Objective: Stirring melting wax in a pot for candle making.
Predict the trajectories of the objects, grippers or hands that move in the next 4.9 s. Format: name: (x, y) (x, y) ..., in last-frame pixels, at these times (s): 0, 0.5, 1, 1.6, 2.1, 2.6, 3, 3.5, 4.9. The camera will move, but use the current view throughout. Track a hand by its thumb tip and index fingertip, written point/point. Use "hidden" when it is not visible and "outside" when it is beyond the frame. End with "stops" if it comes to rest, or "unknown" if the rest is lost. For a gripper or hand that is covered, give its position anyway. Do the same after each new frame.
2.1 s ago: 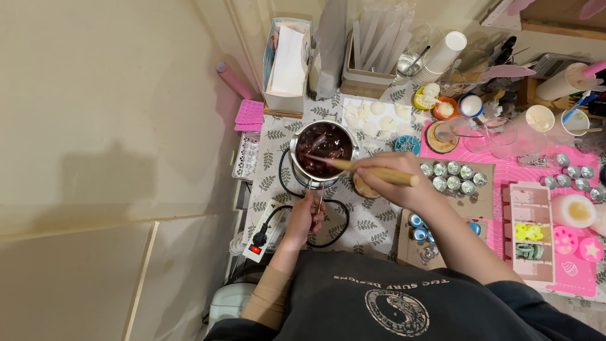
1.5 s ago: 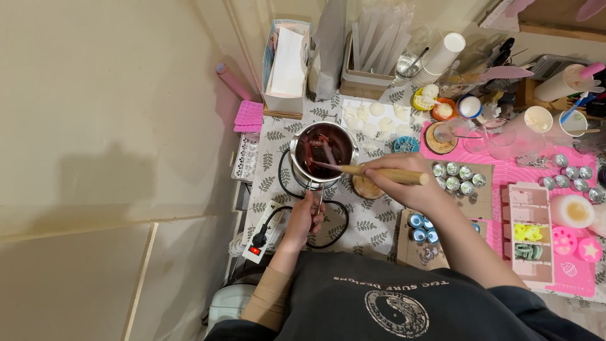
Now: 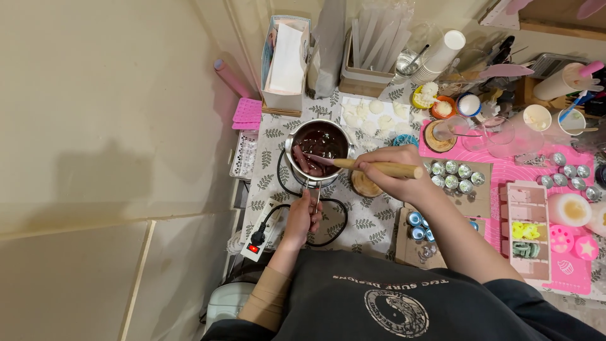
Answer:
pink silicone spatula with wooden handle: (360, 166) (359, 153) (363, 158) (369, 158) (352, 155) (364, 164) (354, 154) (368, 159) (369, 148)
right hand: (363, 167)/(360, 164) (364, 160)/(363, 156) (371, 151)/(364, 154) (373, 155)/(370, 154) (357, 157)/(354, 155) (371, 158)/(365, 158) (359, 154)/(355, 152) (374, 154)/(370, 156) (373, 148)/(372, 146)

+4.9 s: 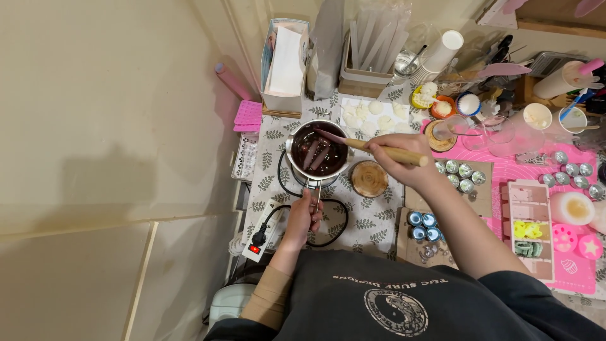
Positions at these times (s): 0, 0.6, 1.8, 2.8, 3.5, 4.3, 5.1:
pink silicone spatula with wooden handle: (367, 147) (384, 145) (367, 157) (384, 156) (380, 151) (355, 176) (374, 160)
right hand: (372, 147)/(371, 144) (411, 130)/(398, 136) (377, 168)/(372, 162) (406, 151)/(396, 155) (409, 136)/(395, 145) (359, 185)/(360, 183) (399, 151)/(386, 158)

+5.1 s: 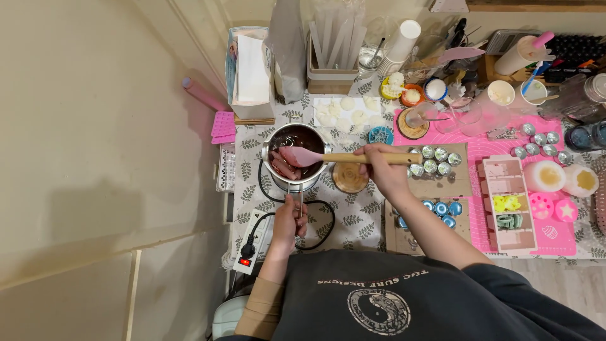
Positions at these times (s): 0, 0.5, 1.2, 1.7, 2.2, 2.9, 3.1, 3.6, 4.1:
pink silicone spatula with wooden handle: (347, 158) (328, 173) (346, 157) (343, 164) (331, 169) (352, 151) (353, 152) (355, 159) (352, 162)
right hand: (369, 147)/(358, 154) (338, 179)/(336, 177) (364, 153)/(354, 156) (364, 156)/(354, 160) (341, 174)/(339, 174) (378, 139)/(367, 144) (382, 141)/(370, 146) (385, 150)/(371, 155) (375, 157)/(364, 161)

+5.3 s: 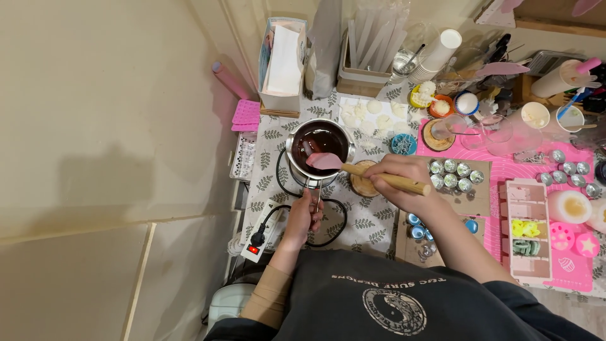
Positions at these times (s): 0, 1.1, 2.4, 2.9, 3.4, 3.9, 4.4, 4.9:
pink silicone spatula with wooden handle: (362, 171) (364, 156) (364, 165) (369, 163) (365, 157) (358, 155) (349, 166) (364, 165)
right hand: (375, 179)/(369, 175) (370, 157)/(366, 157) (370, 168)/(367, 166) (373, 164)/(370, 162) (371, 160)/(367, 157) (366, 159)/(363, 155) (354, 170)/(352, 167) (368, 166)/(365, 163)

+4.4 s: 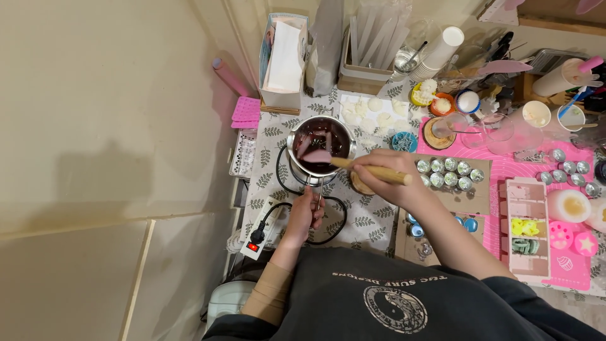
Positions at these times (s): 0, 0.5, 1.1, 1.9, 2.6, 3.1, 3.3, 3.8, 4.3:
pink silicone spatula with wooden handle: (352, 165) (367, 164) (363, 166) (360, 162) (357, 160) (362, 167) (354, 159) (363, 164) (375, 161)
right hand: (357, 168)/(355, 165) (371, 164)/(369, 162) (367, 168)/(365, 166) (364, 164)/(362, 162) (361, 164)/(359, 162) (367, 169)/(364, 167) (360, 165)/(357, 161) (368, 167)/(363, 165) (382, 161)/(378, 158)

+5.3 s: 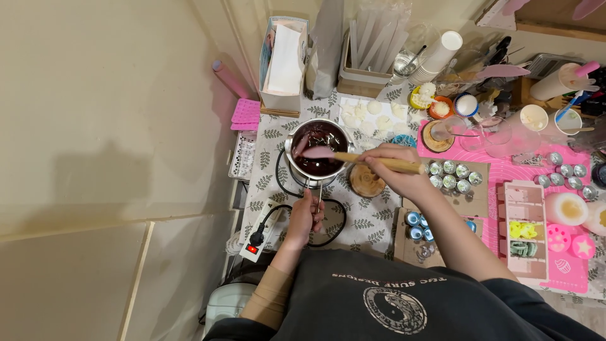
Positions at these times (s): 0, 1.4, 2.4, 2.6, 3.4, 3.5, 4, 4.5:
pink silicone spatula with wooden handle: (360, 159) (360, 160) (367, 155) (374, 165) (369, 168) (363, 166) (368, 170) (363, 157)
right hand: (368, 160)/(362, 158) (369, 165)/(365, 161) (374, 159)/(373, 156) (378, 164)/(379, 164) (375, 164)/(374, 164) (368, 165)/(367, 163) (370, 169)/(371, 168) (367, 160)/(368, 160)

